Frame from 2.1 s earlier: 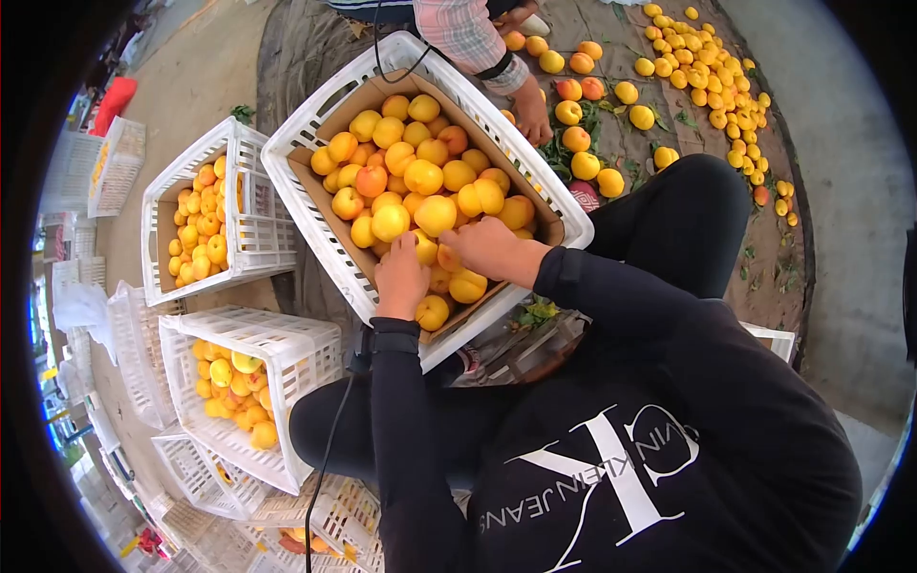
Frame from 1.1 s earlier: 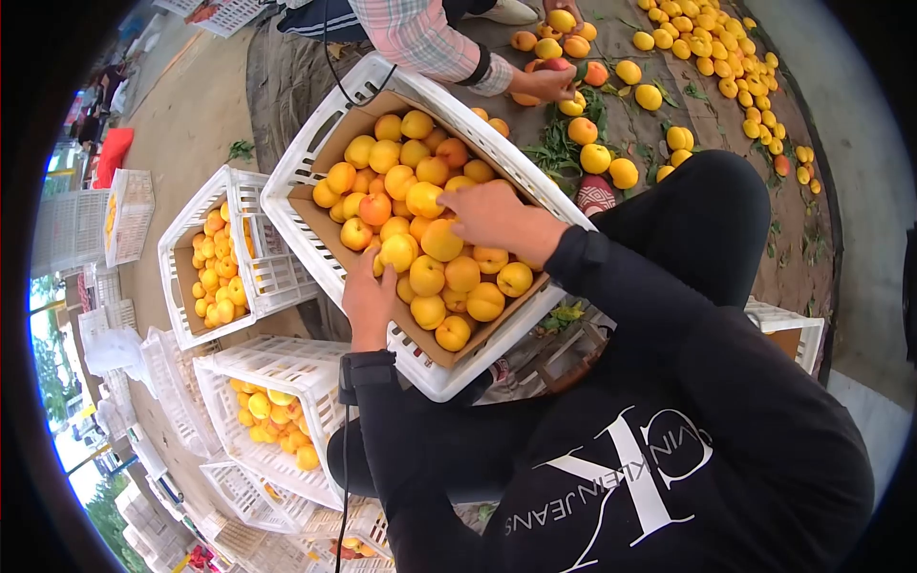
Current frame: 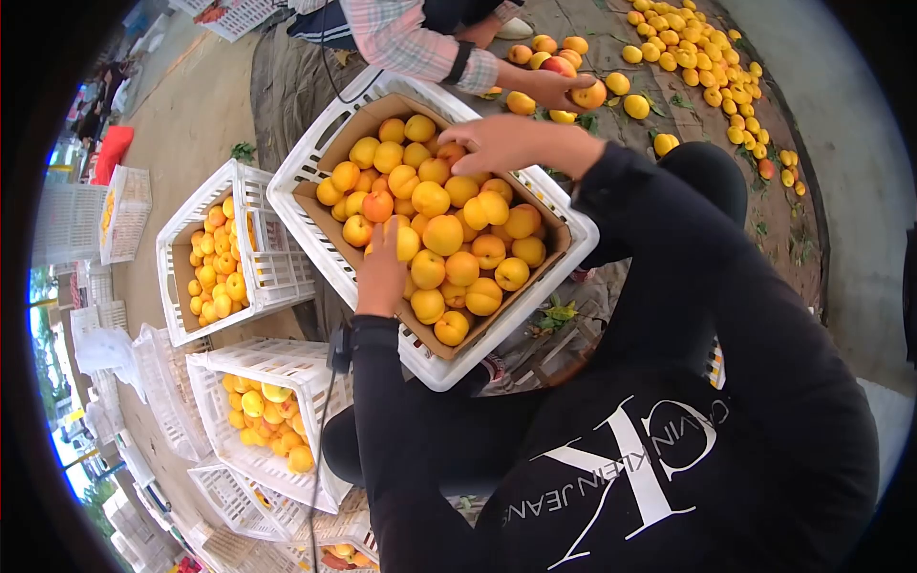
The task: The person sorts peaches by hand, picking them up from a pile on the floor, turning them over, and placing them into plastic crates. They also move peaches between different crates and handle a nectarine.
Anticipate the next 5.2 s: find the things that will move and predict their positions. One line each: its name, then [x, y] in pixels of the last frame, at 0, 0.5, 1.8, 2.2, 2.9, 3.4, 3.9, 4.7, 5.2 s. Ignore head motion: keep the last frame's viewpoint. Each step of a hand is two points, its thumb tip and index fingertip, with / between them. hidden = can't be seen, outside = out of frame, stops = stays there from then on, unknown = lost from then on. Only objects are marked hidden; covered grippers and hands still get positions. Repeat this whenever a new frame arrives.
golden peach: [443, 235] [443, 235] [452, 234] [456, 241] [462, 252] [463, 263] hidden hidden hidden
left hand: [401, 259]/[398, 223] [469, 278]/[476, 259] [471, 260]/[456, 235] [467, 257]/[450, 232] [478, 259]/[467, 236] [448, 263]/[430, 258] [473, 271]/[446, 242] [437, 234]/[416, 208] [406, 229]/[390, 212]
right hand: [459, 174]/[446, 140] [698, 171]/[683, 128] [685, 190]/[681, 173] [687, 189]/[684, 175] [687, 189]/[685, 175] [699, 190]/[696, 177] [676, 187]/[673, 173] [690, 176]/[683, 165] [694, 173]/[686, 163]

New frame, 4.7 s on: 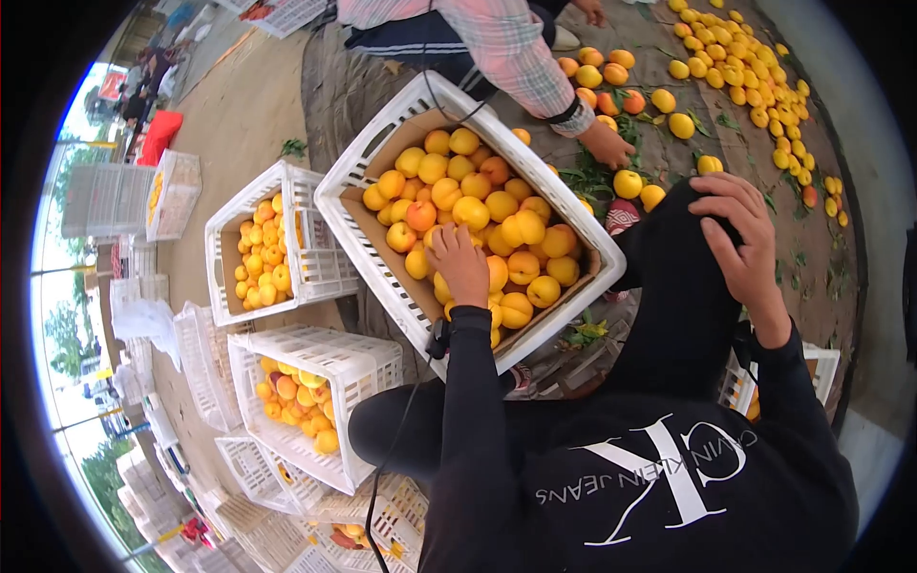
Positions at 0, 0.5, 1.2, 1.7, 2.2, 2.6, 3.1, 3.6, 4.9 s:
yellow peach: [605, 125] [605, 125] [605, 125] [605, 125] [600, 123] [599, 139] [482, 187] [466, 254] [538, 257]
left hand: [474, 249]/[455, 223] [445, 243]/[431, 225] [493, 290]/[485, 269] [510, 289]/[494, 258] [598, 304]/[589, 275] [604, 302]/[587, 270] [598, 307]/[583, 278] [587, 315]/[574, 291] [589, 316]/[578, 289]
right hand: [711, 222]/[704, 211] [714, 221]/[707, 209] [736, 223]/[729, 209] [667, 224]/[663, 217] [601, 139]/[598, 115] [592, 137]/[597, 128] [496, 211]/[470, 175] [489, 264]/[470, 240] [528, 255]/[538, 235]

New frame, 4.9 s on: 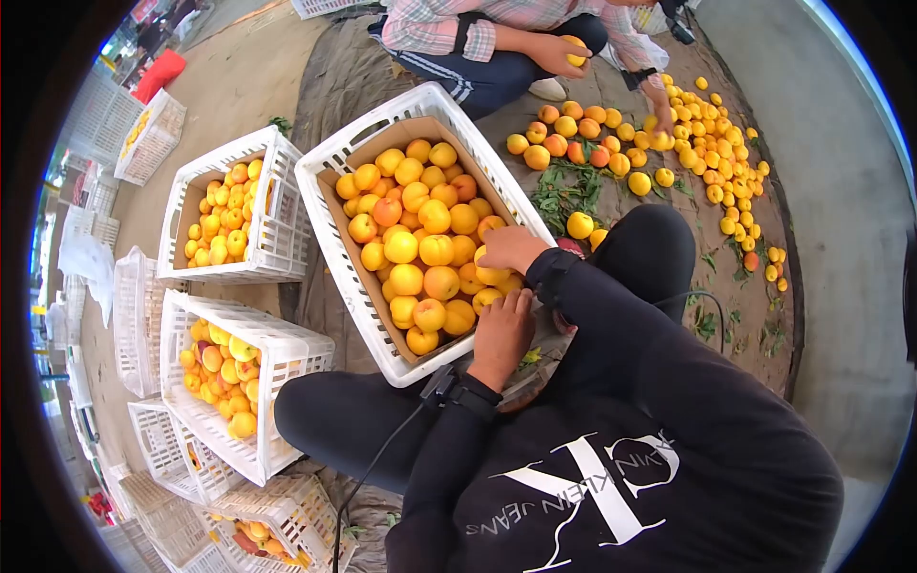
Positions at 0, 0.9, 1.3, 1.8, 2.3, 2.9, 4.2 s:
orange-yellow peach: hidden [611, 145] [611, 145] [611, 145] [611, 145] [608, 143] [503, 203]
red-blushed peach: [610, 145] [610, 145] [610, 145] [610, 145] [612, 166] [598, 158] [598, 158]
left hand: [534, 321]/[528, 293] [511, 293]/[513, 253] [518, 282]/[521, 254] [516, 289]/[512, 264] [527, 274]/[521, 249] [578, 218]/[571, 207] [529, 328]/[522, 294]
right hand: [483, 261]/[494, 247] [674, 230]/[679, 213] [603, 315]/[604, 304] [618, 237]/[619, 226] [609, 170]/[617, 161] [605, 140]/[615, 130] [513, 218]/[486, 191]

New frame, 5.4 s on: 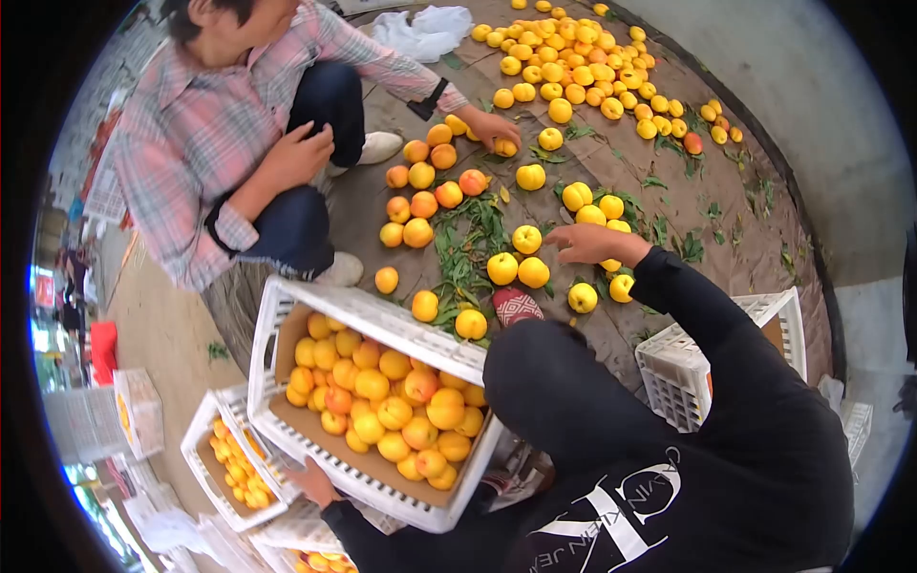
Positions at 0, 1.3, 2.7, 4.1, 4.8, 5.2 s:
red-blushed peach: [473, 182] [391, 304] hidden hidden hidden hidden
large yellow peach: [576, 196] hidden [576, 195] [436, 234] outside hidden
left hand: [306, 456]/[288, 462] [311, 450]/[309, 455] [302, 442]/[303, 452] [320, 459]/[315, 456] [311, 453]/[309, 450] [307, 460]/[299, 467]
right hand: [557, 258]/[547, 240] [364, 296]/[366, 316] [565, 194]/[567, 187] [401, 221]/[386, 243] outside [296, 445]/[287, 421]

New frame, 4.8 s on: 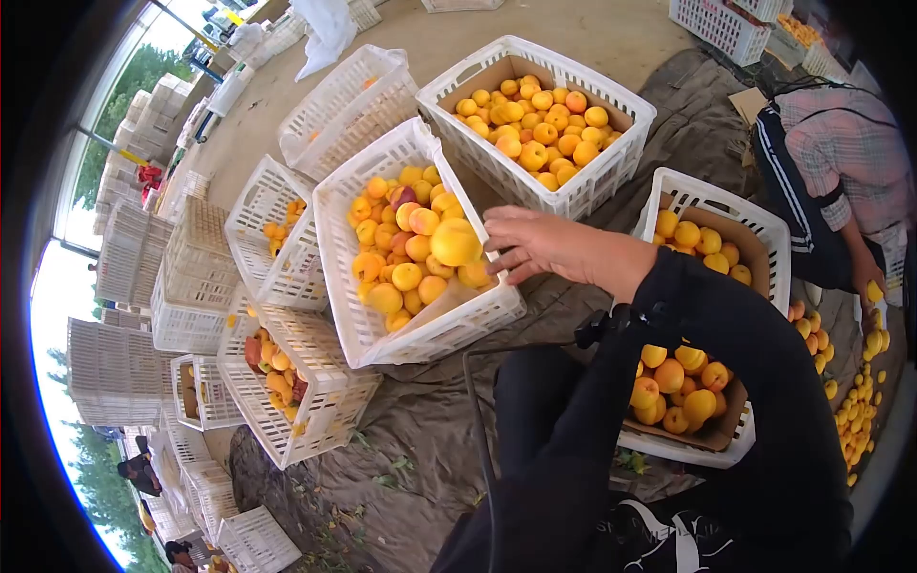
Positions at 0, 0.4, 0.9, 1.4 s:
left hand: [659, 261]/[646, 251] [660, 260]/[647, 246] [771, 454]/[780, 439] [755, 445]/[763, 441]
right hand: [496, 218]/[485, 237] [838, 370]/[832, 346] [790, 490]/[788, 485] [810, 399]/[818, 397]

